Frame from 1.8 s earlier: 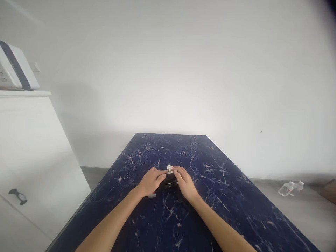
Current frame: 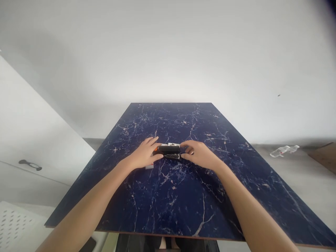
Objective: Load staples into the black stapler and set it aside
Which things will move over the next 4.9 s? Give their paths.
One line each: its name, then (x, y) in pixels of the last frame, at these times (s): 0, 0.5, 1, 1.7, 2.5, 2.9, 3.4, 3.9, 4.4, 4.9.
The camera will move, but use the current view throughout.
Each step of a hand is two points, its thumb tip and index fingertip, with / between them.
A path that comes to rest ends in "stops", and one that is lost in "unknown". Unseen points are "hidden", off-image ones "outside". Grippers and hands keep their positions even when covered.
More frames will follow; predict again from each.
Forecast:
black stapler with orange button: (167, 150) (167, 150) (171, 150) (171, 150) (171, 150) (173, 150) stops
silver strip of staples: (150, 167) (150, 167) (151, 161) (167, 151) (187, 144) (196, 141) (186, 150) (186, 150) (186, 150) hidden
left hand: (163, 155)/(163, 144) (162, 154)/(162, 143) (153, 160)/(155, 151) (171, 155)/(170, 146) (173, 166)/(172, 139) (162, 150)/(162, 150) stops
right hand: (183, 154)/(180, 146) (189, 153)/(185, 149) (193, 142)/(190, 141) (177, 155)/(169, 150) (172, 166)/(166, 167) (199, 143)/(197, 141) (191, 151)/(188, 151) (190, 150)/(187, 148) (190, 150)/(187, 150) (190, 151)/(186, 153)

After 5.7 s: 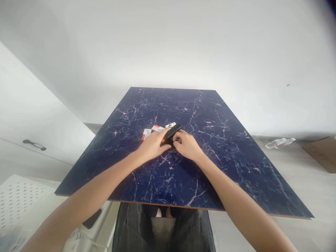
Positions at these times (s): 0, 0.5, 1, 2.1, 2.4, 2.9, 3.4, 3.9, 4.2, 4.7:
black stapler with orange button: (171, 134) (173, 135) (175, 136) (175, 138) stops
small white box with picture: (171, 125) (171, 125) (171, 125) (171, 125) (171, 125) (171, 125) (171, 125) (173, 120) (168, 129) (163, 131)
red and white staple box: (146, 134) (157, 139) (168, 142) (167, 148) stops
red and white staple box: (157, 129) (157, 129) (157, 129) (163, 132) (167, 137) (166, 141) stops
left hand: (170, 146)/(171, 129) (158, 145)/(164, 132) (167, 150)/(172, 133) (165, 136)/(164, 130) (167, 144)/(168, 134) (167, 150)/(169, 142) (169, 153)/(172, 134) (172, 117)/(176, 118) (164, 122)/(168, 125) (164, 127)/(167, 127)
right hand: (177, 142)/(175, 145) (173, 138)/(175, 126) (170, 143)/(176, 133) (173, 134)/(176, 135) (173, 134)/(176, 135) (173, 135)/(175, 135) (174, 134)/(178, 140) (179, 125)/(179, 137) (179, 127)/(177, 137) (177, 128)/(177, 137)

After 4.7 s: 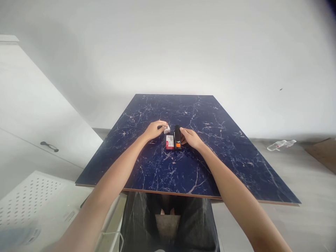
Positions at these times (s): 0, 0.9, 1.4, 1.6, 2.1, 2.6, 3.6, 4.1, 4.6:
black stapler with orange button: (177, 138) (187, 133) (189, 132) (188, 133) (188, 134) (189, 133) (239, 124) (239, 128) (239, 128)
small white box with picture: (167, 130) (178, 133) (181, 131) (180, 132) (179, 130) (181, 130) (226, 122) stops
red and white staple box: (170, 148) (170, 148) (170, 148) (170, 148) (170, 148) (185, 145) (231, 132) (230, 134) (230, 134)
red and white staple box: (170, 141) (173, 142) (174, 143) (171, 143) (182, 142) (182, 139) (231, 127) stops
left hand: (167, 127)/(170, 128) (180, 152)/(182, 129) (181, 151)/(181, 138) (177, 153)/(179, 138) (184, 152)/(185, 138) (184, 148)/(182, 131) (235, 139)/(231, 123) (184, 121)/(181, 126) (168, 130)/(161, 136)
right hand: (179, 128)/(179, 136) (185, 134)/(186, 127) (187, 129)/(189, 126) (186, 130)/(189, 129) (185, 130)/(189, 131) (186, 130)/(189, 133) (237, 126)/(240, 125) (257, 125)/(256, 128) (210, 131)/(212, 138)

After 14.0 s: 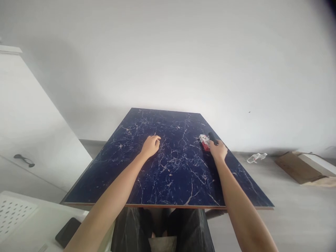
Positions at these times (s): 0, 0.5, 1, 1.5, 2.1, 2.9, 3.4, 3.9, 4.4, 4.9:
black stapler with orange button: (213, 140) (155, 135) (139, 138) (140, 137) (140, 135) (136, 134) stops
small white box with picture: (203, 139) (148, 134) hidden hidden hidden hidden hidden hidden hidden hidden
red and white staple box: (206, 145) (148, 141) (141, 140) (135, 140) (128, 137) hidden hidden hidden hidden hidden
left hand: (158, 141)/(162, 139) (145, 134)/(146, 131) (138, 137)/(135, 129) (142, 142)/(137, 130) (136, 139)/(134, 134) (130, 137)/(131, 131) (130, 137)/(131, 131) (130, 136)/(130, 131) (128, 137)/(130, 131) (131, 134)/(134, 126)
right hand: (212, 142)/(214, 141) (152, 136)/(155, 135) (147, 129)/(144, 131) (141, 130)/(138, 129) (146, 127)/(143, 132) (152, 134)/(148, 134) (150, 135)/(147, 133) (160, 132)/(156, 132) (145, 139)/(141, 138) (149, 130)/(144, 132)

